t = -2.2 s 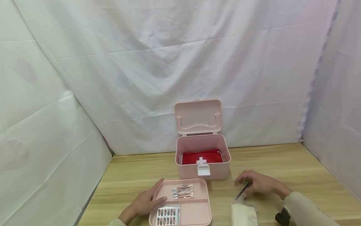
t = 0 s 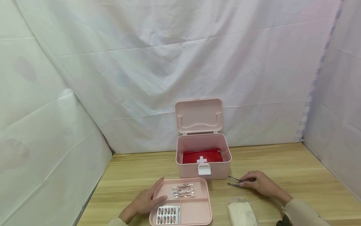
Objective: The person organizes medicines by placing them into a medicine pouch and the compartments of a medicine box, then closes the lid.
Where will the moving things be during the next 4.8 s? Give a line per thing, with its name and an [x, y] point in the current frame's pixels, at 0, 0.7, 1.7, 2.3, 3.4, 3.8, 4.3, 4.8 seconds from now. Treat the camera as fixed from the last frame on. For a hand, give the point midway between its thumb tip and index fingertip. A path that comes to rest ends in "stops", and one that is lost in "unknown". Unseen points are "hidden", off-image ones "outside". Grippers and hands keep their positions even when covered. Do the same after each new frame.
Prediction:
blue tweezers: [236, 182] [236, 180] [217, 190] [198, 194] [182, 190] [180, 191] [177, 191] [176, 193]
right hand: [241, 185] [241, 184] [221, 196] [202, 199] [184, 195] [183, 195] [179, 198] [179, 198]

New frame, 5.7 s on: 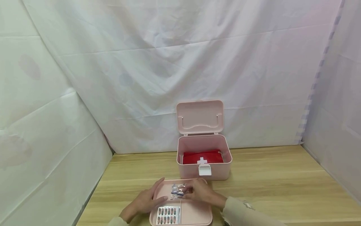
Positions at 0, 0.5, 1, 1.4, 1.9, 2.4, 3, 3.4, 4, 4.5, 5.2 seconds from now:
white gauze packet with printed side: [248, 206] [248, 206] [248, 206] [248, 206] [248, 206] [249, 217] [248, 215] [245, 211] [239, 207] [230, 203] [215, 197]
right hand: [183, 197] [189, 198] [210, 193] [227, 195] [240, 204] [241, 208] [245, 206] [244, 203] [237, 200] [231, 194] [219, 193]

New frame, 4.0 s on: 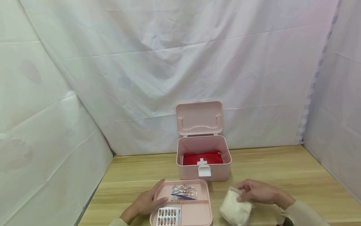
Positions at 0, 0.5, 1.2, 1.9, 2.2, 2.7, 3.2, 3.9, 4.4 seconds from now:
white gauze packet with printed side: [236, 207] [228, 203] [212, 196] [195, 194] [189, 196] [189, 200] [191, 205] [196, 206] [196, 206]
right hand: [237, 201] [230, 195] [218, 194] [201, 196] [196, 199] [195, 211] [200, 214] [201, 205] [207, 190]

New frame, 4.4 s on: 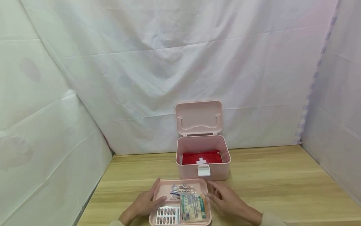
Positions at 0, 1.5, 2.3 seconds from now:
pink compartment tray: [180, 202] [181, 206] [188, 189]
left hand: [162, 188] [154, 197] [157, 180]
right hand: [206, 189] [209, 200] [217, 183]

